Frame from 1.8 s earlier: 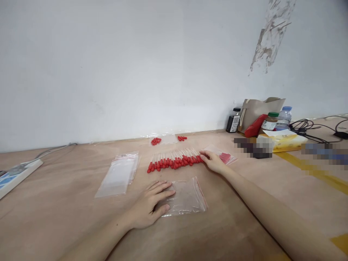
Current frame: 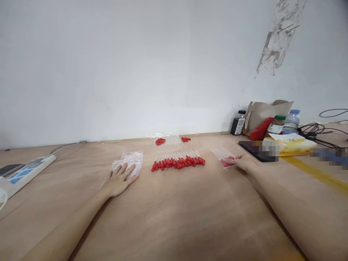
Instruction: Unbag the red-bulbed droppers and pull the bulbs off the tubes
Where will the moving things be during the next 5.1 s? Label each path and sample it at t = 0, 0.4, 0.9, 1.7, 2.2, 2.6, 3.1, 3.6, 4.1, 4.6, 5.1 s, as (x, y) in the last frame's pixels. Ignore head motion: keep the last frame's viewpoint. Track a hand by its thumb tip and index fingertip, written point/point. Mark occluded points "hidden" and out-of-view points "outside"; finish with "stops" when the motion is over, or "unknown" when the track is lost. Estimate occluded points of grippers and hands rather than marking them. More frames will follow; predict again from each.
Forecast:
clear zip bag: (127, 167) (123, 174) stops
clear zip bag: (232, 149) (235, 145) (174, 218) (171, 214) (174, 214) (173, 212) (172, 221) (172, 222) (179, 206) (176, 206) (179, 204)
left hand: (137, 176)/(134, 165) (131, 169)/(129, 158) (180, 194)/(182, 177) (181, 191)/(190, 186) (183, 198)/(187, 199) (181, 194)/(181, 200) (182, 197)/(181, 197) (183, 200)/(180, 204) (177, 222)/(180, 189) (170, 218)/(178, 197) (171, 215)/(177, 196)

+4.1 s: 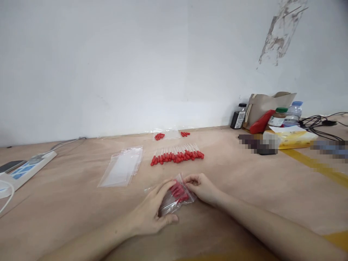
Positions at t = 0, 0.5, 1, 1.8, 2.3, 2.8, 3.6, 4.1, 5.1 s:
clear zip bag: (173, 197) (174, 199) (174, 195) (176, 196) (169, 189) (170, 189) (169, 189) (169, 189) (171, 193)
bunch of red-bulbed droppers: hidden hidden (177, 192) (186, 184) (201, 158) (191, 143) (180, 147) (189, 150) hidden
bunch of red-bulbed droppers: hidden hidden hidden (176, 199) (172, 192) (172, 192) (172, 192) (172, 192) (177, 195)
left hand: (175, 213)/(178, 182) (168, 209)/(176, 189) (169, 206)/(175, 189) (169, 204)/(175, 192) (163, 203)/(168, 186) (163, 203)/(170, 186) (163, 203)/(170, 186) (163, 202)/(170, 186) (168, 199)/(174, 186)
right hand: (183, 186)/(182, 187) (190, 205)/(181, 194) (183, 193)/(179, 186) (194, 187)/(188, 179) (214, 153)/(209, 149) (196, 145)/(191, 141) (186, 150)/(177, 146) (190, 151)/(187, 148) (189, 205)/(182, 196)

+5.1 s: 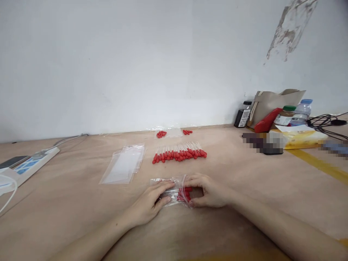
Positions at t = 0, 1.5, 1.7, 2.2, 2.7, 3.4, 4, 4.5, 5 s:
bunch of red-bulbed droppers: (179, 194) (190, 185) (194, 180) (196, 153) (197, 151) stops
red-bulbed dropper: hidden hidden hidden hidden (157, 159) (157, 150) (156, 150) hidden hidden
left hand: (170, 198)/(176, 184) (170, 200)/(175, 183) (170, 200)/(176, 184) (174, 172)/(179, 175) (167, 153)/(167, 155) (164, 150)/(159, 150) (169, 151)/(159, 149) unknown
right hand: (191, 205)/(184, 195) (197, 182)/(194, 182) (199, 174)/(197, 177) (205, 160)/(197, 154) (187, 181)/(180, 175) (199, 177)/(192, 173) (198, 178)/(191, 176) stops

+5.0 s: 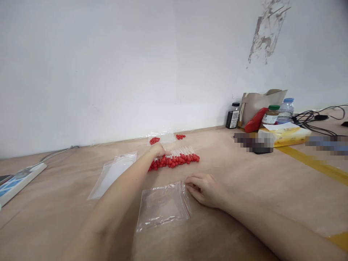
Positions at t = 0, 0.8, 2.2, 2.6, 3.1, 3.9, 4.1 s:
clear zip bag: (163, 205) (171, 206) (114, 172) (109, 177) stops
red dropper bulb: hidden hidden hidden hidden (165, 163) (165, 180) (165, 183)
right hand: (191, 186)/(185, 186) (185, 207)/(178, 204) (190, 187)/(186, 187) (185, 184)/(179, 180) (184, 182)/(177, 178) (178, 181)/(174, 175) (178, 182)/(176, 183)

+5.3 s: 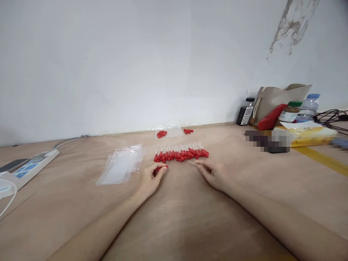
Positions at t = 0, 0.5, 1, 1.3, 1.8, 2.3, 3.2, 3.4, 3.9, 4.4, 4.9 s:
red dropper bulb: hidden hidden hidden (156, 156) (153, 150) (181, 173) (150, 167) (151, 166) (154, 164) (154, 165) (153, 167)
clear dropper tube: hidden hidden hidden (158, 149) (160, 143) (191, 171) (197, 162) (201, 162) (195, 163) (196, 167) (196, 167)
red dropper bulb: hidden hidden hidden hidden hidden hidden hidden hidden hidden (173, 156) (165, 154)
left hand: (164, 168)/(166, 169) (165, 172)/(164, 172) (161, 165)/(158, 163) (162, 154)/(157, 156) (158, 150)/(157, 154) (180, 175)/(179, 174) (149, 172)/(153, 167) (153, 169)/(154, 165) (156, 167)/(155, 165) (179, 159)/(180, 154) (166, 157)/(167, 153)
right hand: (200, 166)/(196, 166) (197, 170)/(196, 172) (191, 176)/(195, 173) (201, 160)/(201, 167) (203, 158)/(202, 156) (195, 171)/(190, 168) (203, 165)/(197, 161) (207, 164)/(201, 162) (199, 169)/(195, 167) (199, 165)/(196, 164) (201, 163)/(199, 160)

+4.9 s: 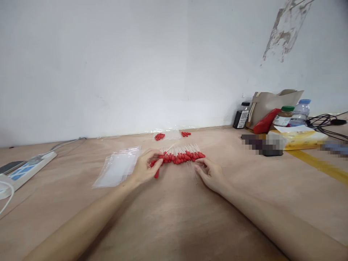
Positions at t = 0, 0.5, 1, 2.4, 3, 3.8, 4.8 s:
red dropper bulb: (162, 157) (159, 173) (168, 180) (147, 165) (153, 167) hidden hidden
clear dropper tube: (170, 149) (170, 165) (179, 178) (189, 164) (190, 167) (188, 171) hidden
red-bulbed dropper: hidden hidden hidden hidden hidden (174, 145) (179, 181)
left hand: (163, 160)/(164, 156) (159, 177)/(157, 176) (165, 184)/(165, 185) (149, 167)/(154, 163) (158, 168)/(159, 165) (172, 150)/(173, 147) (174, 183)/(174, 183)
right hand: (197, 166)/(196, 163) (189, 181)/(184, 165) (185, 181)/(181, 172) (195, 166)/(191, 165) (186, 178)/(186, 173) (195, 164)/(196, 160) (187, 180)/(187, 181)

